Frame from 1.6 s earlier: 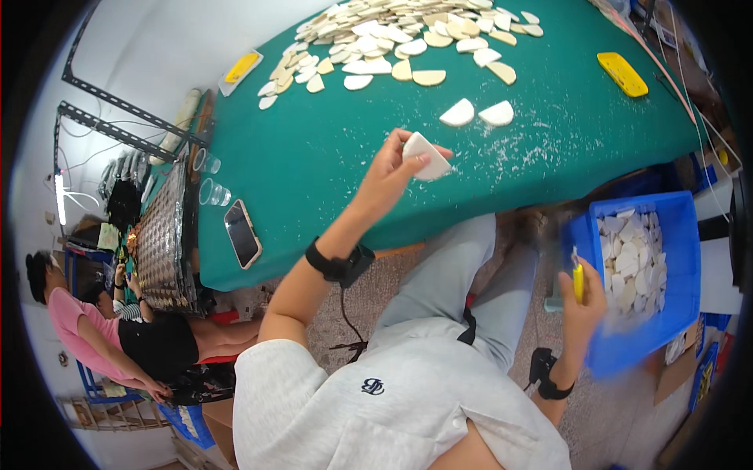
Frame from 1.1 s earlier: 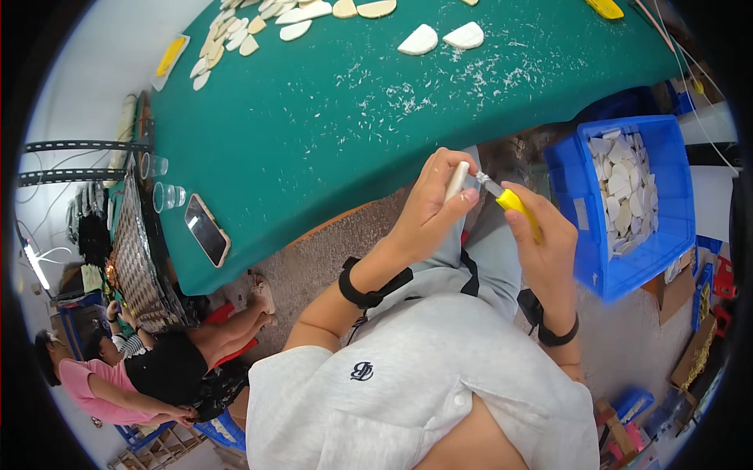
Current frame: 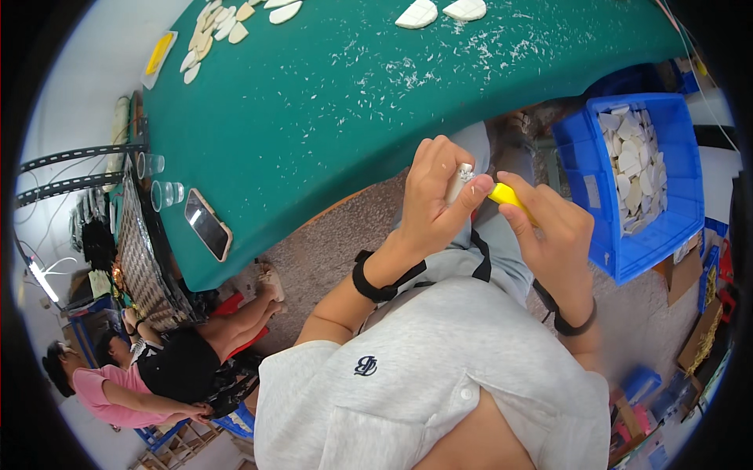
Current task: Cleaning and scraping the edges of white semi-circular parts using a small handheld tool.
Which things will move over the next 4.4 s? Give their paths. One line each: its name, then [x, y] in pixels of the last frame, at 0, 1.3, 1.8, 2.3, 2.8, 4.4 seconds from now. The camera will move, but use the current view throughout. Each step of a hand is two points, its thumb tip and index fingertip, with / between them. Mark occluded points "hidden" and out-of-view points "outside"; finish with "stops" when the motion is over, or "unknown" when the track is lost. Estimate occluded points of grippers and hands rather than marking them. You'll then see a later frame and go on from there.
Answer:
yellow utility knife: [501, 194] [501, 194] [501, 192] [526, 191] [661, 207] [512, 191]
white semi-circular part: [416, 14] [416, 14] [416, 14] [416, 14] [421, 11] [465, 177]
left hand: [491, 183]/[467, 173] [489, 178]/[468, 173] [488, 182]/[468, 181] [485, 165]/[477, 186] [439, 31]/[407, 14] [494, 179]/[479, 160]
right hand: [505, 209]/[507, 179] [502, 208]/[505, 179] [501, 209]/[504, 181] [504, 204]/[515, 158] [646, 191]/[655, 185] [505, 201]/[508, 176]

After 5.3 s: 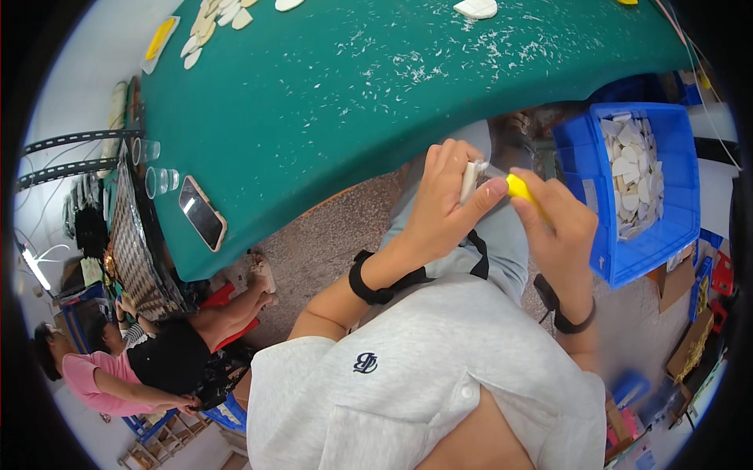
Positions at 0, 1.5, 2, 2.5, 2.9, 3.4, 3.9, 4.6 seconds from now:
yellow utility knife: [518, 188] [506, 192] [506, 195] [508, 193] [525, 180] [505, 197] [504, 193] [530, 206]
white semi-circular part: [471, 180] [469, 181] [466, 180] [470, 183] [470, 174] [467, 184] [466, 185] [505, 213]
left hand: [504, 185]/[482, 171] [502, 181]/[476, 175] [502, 184]/[473, 172] [503, 186]/[475, 175] [478, 166]/[471, 186] [498, 184]/[475, 177] [497, 182]/[472, 183] [506, 178]/[510, 187]
right hand: [513, 199]/[520, 172] [508, 207]/[512, 184] [507, 209]/[512, 184] [510, 209]/[514, 187] [526, 190]/[532, 169] [507, 212]/[513, 187] [507, 208]/[513, 186] [502, 215]/[510, 201]

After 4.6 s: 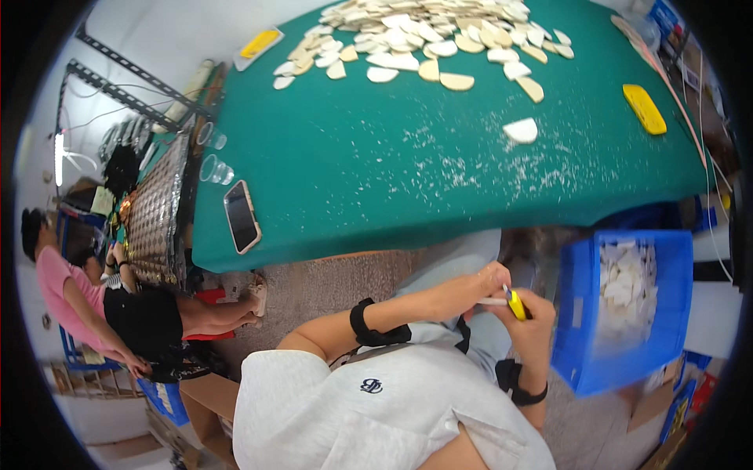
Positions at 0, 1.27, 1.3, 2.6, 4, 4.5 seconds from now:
yellow utility knife: [515, 304] [513, 339] [515, 337] hidden [651, 282] [647, 284]
bunch of white and cream semi-circular parts: hidden hidden hidden outside [433, 62] [493, 100]
left hand: [501, 277]/[504, 287] [371, 163]/[355, 144] [372, 162]/[356, 143] [393, 9]/[376, 7] [466, 74]/[450, 69] [395, 50]/[373, 50]
right hand: [490, 306]/[500, 297] [503, 344]/[513, 331] [505, 342]/[515, 330] [621, 319]/[621, 324] [643, 274]/[640, 276] [636, 273]/[634, 278]

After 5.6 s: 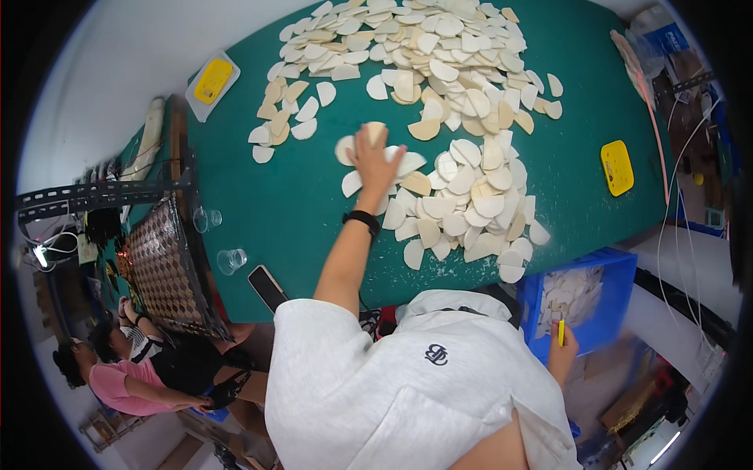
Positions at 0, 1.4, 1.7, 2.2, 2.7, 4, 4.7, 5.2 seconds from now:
yellow utility knife: [561, 331] [575, 287] [557, 306] [515, 322] [476, 365] [470, 361] [483, 355] [496, 365]
small bunch of white and cream semi-circular parts: [376, 159] [376, 202] stops
white semi-circular part: hidden [534, 268] [531, 307] [469, 336] [444, 356] [436, 351] [424, 354] [465, 354]
left hand: [405, 150]/[386, 131] [532, 270]/[530, 257] [529, 329]/[528, 306] [481, 352]/[482, 319] [458, 366]/[458, 341] [455, 356]/[448, 340] [427, 349]/[437, 343] [487, 363]/[477, 342]
right hand: [554, 326]/[554, 324] [564, 290]/[562, 280] [536, 315]/[532, 303] [507, 336]/[499, 326] [478, 370]/[482, 357] [474, 367]/[476, 353] [483, 361]/[489, 345] [498, 370]/[502, 358]

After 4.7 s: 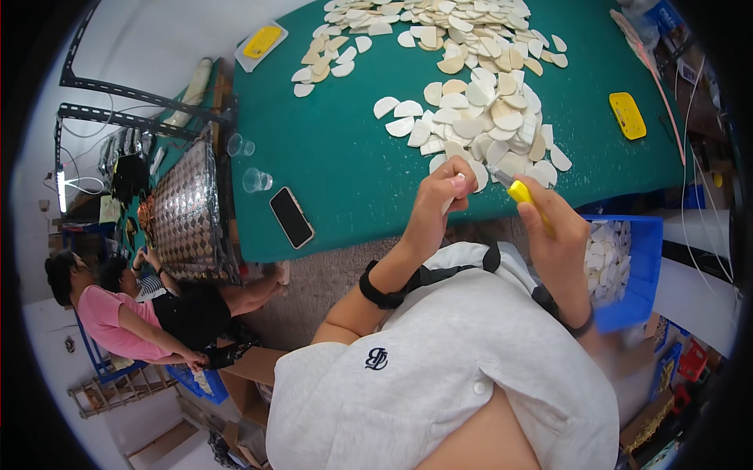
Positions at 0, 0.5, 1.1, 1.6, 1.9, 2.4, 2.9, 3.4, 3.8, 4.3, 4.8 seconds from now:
yellow utility knife: [519, 193] [537, 216] [602, 241] [614, 259] [620, 270] [616, 278] [622, 283] [630, 276] [626, 272] [619, 266] [651, 285]
white semi-circular part: [453, 194] [500, 201] [565, 231] [584, 250] [589, 257] [590, 264] [596, 278] [613, 262] [606, 253] [599, 263] hidden
left hand: [455, 175]/[467, 187] [526, 204]/[511, 194] [587, 236]/[571, 228] [602, 251]/[588, 246] [609, 260]/[594, 254] [610, 267]/[594, 263] [608, 253]/[594, 276] [621, 276]/[613, 263] [621, 262]/[607, 251] [607, 246]/[593, 267] [478, 171]/[460, 146]
right hand: [521, 204]/[523, 176] [540, 227]/[542, 201] [601, 254]/[608, 230] unknown

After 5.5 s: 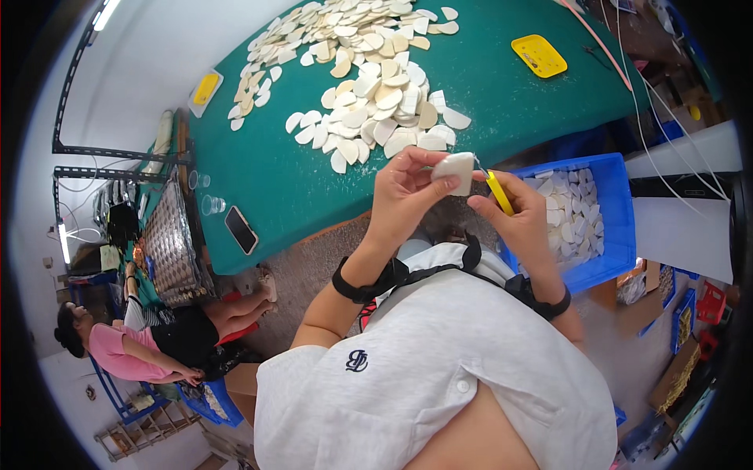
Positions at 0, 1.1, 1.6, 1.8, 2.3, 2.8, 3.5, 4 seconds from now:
yellow utility knife: [497, 190] [488, 207] [491, 203] [488, 205] [492, 209] [512, 205] [553, 224] [544, 211]
white semi-circular part: [454, 173] [441, 199] [444, 201] [446, 201] [456, 206] [471, 222] [542, 216] [535, 194]
left hand: [451, 180]/[440, 157] [471, 197]/[463, 188] [477, 194]/[461, 191] [476, 193]/[459, 190] [481, 199]/[464, 192] [492, 205]/[474, 206] [539, 212]/[516, 214] [537, 200]/[515, 194]
right hand: [476, 196]/[478, 183] [491, 219]/[492, 192] [495, 211]/[498, 186] [493, 216]/[494, 193] [497, 219]/[497, 198] [511, 218]/[515, 195] [548, 237]/[560, 217] [542, 226]/[554, 205]

